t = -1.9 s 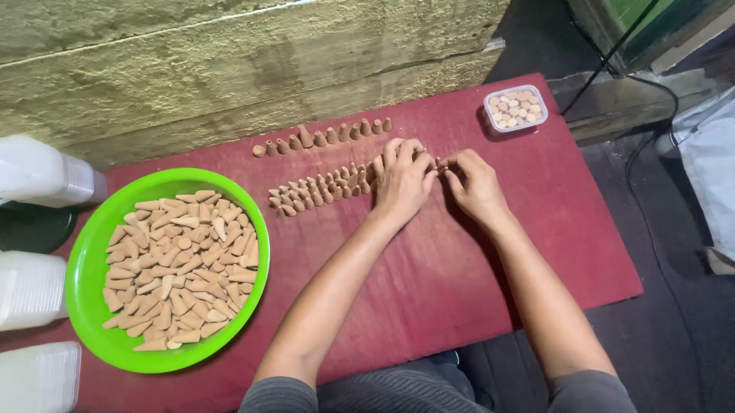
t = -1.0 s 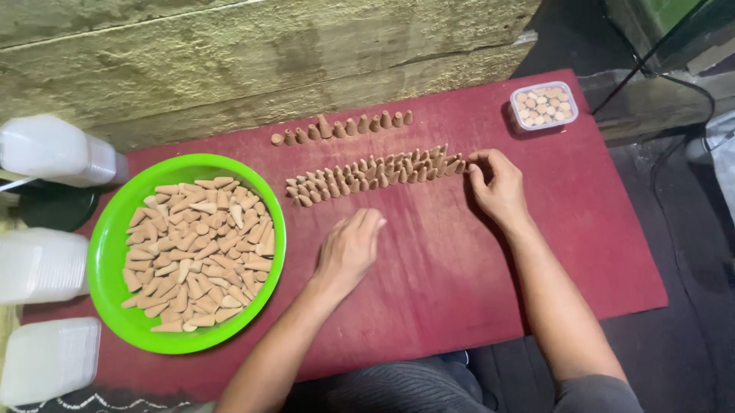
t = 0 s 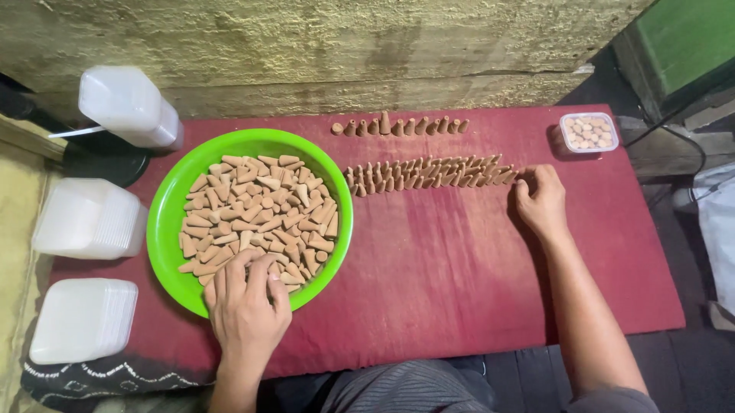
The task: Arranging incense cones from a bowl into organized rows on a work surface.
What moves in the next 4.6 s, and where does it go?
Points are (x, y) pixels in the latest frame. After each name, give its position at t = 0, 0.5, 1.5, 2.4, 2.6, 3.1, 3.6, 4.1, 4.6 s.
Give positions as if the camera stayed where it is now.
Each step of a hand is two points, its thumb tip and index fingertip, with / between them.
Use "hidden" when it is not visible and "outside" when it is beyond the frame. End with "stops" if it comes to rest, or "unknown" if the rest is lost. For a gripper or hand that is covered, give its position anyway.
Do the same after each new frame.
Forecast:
left hand: (271, 273)/(273, 260) (273, 271)/(278, 259) (276, 270)/(279, 260) (262, 167)/(256, 154) (279, 158)/(272, 134) (272, 166)/(263, 136) (271, 170)/(262, 137) (269, 171)/(262, 138) (270, 173)/(264, 147)
right hand: (525, 182)/(521, 175) (509, 202)/(512, 171) (470, 207)/(474, 172) (438, 202)/(432, 176) (438, 202)/(433, 176) (416, 197)/(411, 176) (394, 193)/(388, 175) (377, 202)/(368, 181) (365, 199)/(353, 181)

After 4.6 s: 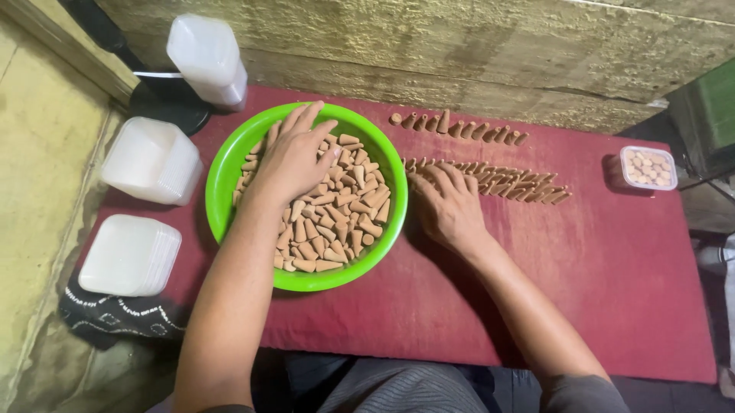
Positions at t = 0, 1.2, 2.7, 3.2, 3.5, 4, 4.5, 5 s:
tan incense cone: hidden hidden hidden hidden hidden (252, 154) (280, 144) (263, 107)
left hand: (336, 154)/(333, 127) (277, 211)/(263, 156) (275, 233)/(271, 200) (278, 175)/(277, 159) (278, 169)/(270, 157) (259, 158)/(253, 143) (281, 159)/(272, 142) (270, 114)/(265, 104)
right hand: (420, 197)/(413, 177) (306, 186)/(295, 144) (337, 212)/(331, 209) (338, 211)/(330, 212) (350, 184)/(341, 176) (345, 157)/(354, 153) (343, 132)/(335, 120) (297, 180)/(293, 145)

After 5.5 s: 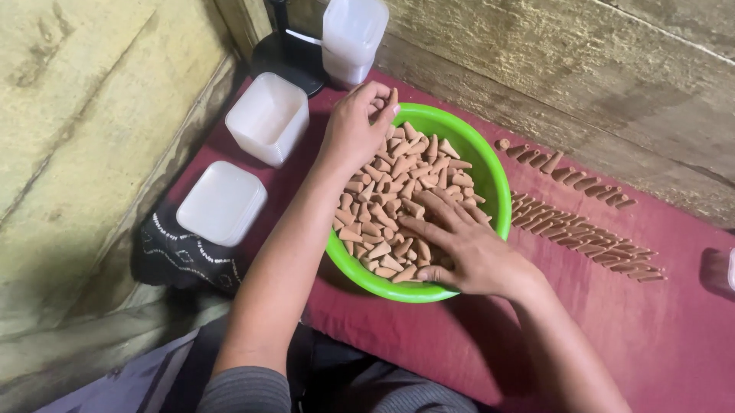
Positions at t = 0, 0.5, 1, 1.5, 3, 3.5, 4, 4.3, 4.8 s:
tan incense cone: (393, 98) (382, 103) (361, 162) (363, 163) (380, 166) (381, 166) (381, 166) (376, 170) (344, 124)
tan incense cone: hidden hidden hidden hidden (390, 161) (390, 164) (390, 164) (418, 181) (432, 221)
left hand: (400, 107)/(395, 101) (388, 120)/(386, 107) (366, 171)/(362, 155) (366, 171)/(363, 157) (373, 170)/(379, 156) (374, 170)/(382, 155) (376, 172)/(384, 156) (373, 178)/(372, 165) (344, 136)/(343, 123)
right hand: (415, 284)/(401, 224) (448, 199)/(448, 187) (407, 218)/(406, 176) (430, 214)/(430, 197) (395, 166)/(394, 149) (391, 170)/(391, 152) (388, 172)/(389, 153) (407, 189)/(411, 173) (419, 227)/(421, 213)

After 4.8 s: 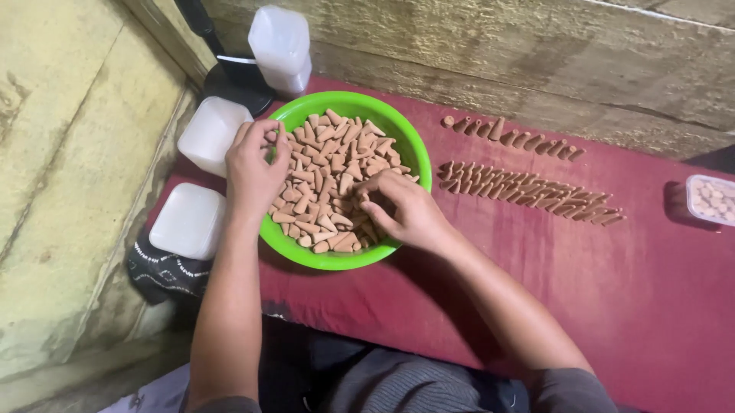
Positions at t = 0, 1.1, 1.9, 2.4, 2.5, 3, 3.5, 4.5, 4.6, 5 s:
tan incense cone: (280, 128) (450, 214) (450, 193) (447, 195) (449, 195) (446, 193) (453, 195) hidden hidden hidden
tan incense cone: (364, 197) (487, 223) (462, 193) (463, 197) (464, 198) (460, 198) (463, 198) hidden hidden hidden
left hand: (283, 139)/(280, 128) (453, 217)/(456, 210) (454, 193)/(453, 184) (452, 201)/(448, 187) (451, 201)/(446, 189) (447, 200)/(444, 191) (457, 231)/(448, 189) (321, 258)/(335, 253) (323, 258)/(336, 254) (353, 245)/(360, 239)
right hand: (360, 207)/(360, 194) (484, 225)/(486, 217) (462, 202)/(461, 196) (461, 211)/(466, 203) (460, 213)/(463, 205) (461, 213)/(458, 207) (475, 210)/(476, 205) (387, 197)/(379, 184) (386, 190)/(385, 174) (403, 137)/(401, 134)

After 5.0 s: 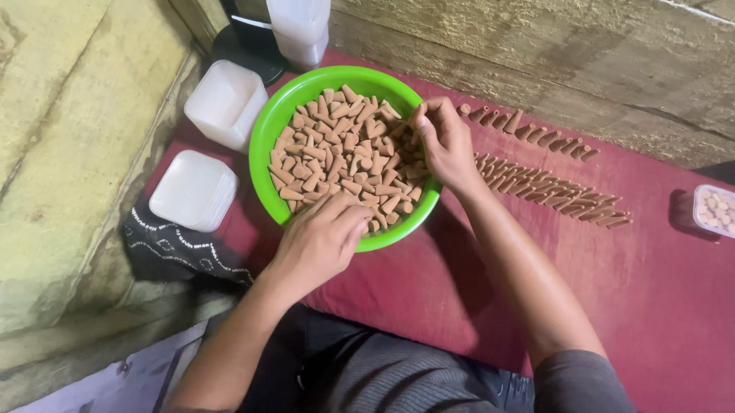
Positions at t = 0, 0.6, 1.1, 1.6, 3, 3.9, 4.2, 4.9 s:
tan incense cone: (420, 111) (426, 115) (424, 114) (419, 116) (414, 120) (403, 119) (394, 76) (380, 93)
tan incense cone: hidden hidden hidden hidden hidden (354, 139) (372, 72) (371, 95)
left hand: (361, 223)/(369, 217) (354, 176)/(372, 152) (306, 161)/(309, 136) (277, 155)/(298, 129) (336, 173)/(337, 167) (350, 145)/(356, 130) (372, 75)/(376, 53) (368, 95)/(375, 81)
right hand: (420, 116)/(417, 113) (431, 116)/(423, 117) (430, 116)/(422, 119) (425, 117)/(416, 117) (417, 121)/(415, 118) (401, 126)/(399, 119) (396, 86)/(395, 77) (386, 98)/(385, 82)

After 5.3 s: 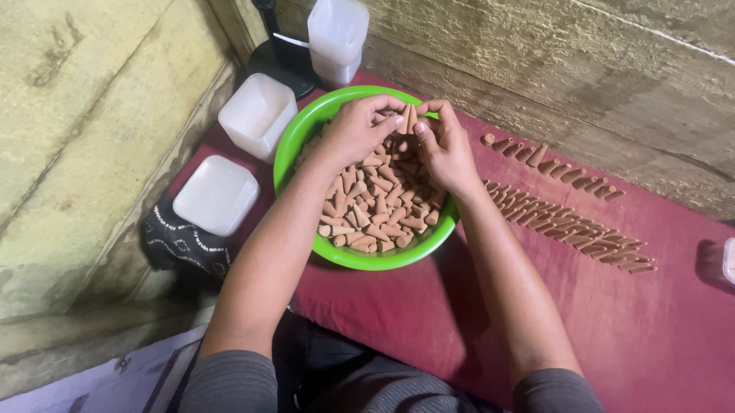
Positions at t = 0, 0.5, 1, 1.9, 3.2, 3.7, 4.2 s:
tan incense cone: (411, 118) (415, 116) (417, 145) (537, 256) (515, 214) stops
tan incense cone: (403, 119) (400, 115) (367, 103) (504, 256) hidden hidden hidden
left hand: (400, 120)/(410, 107) (400, 124)/(401, 111) (369, 114)/(360, 104) (503, 263)/(506, 257) (500, 207)/(508, 210) stops
right hand: (417, 123)/(416, 110) (418, 122)/(421, 102) (412, 154)/(417, 141) (538, 259)/(539, 253) (516, 226)/(519, 224) (514, 225)/(516, 220) (518, 235)/(524, 223)

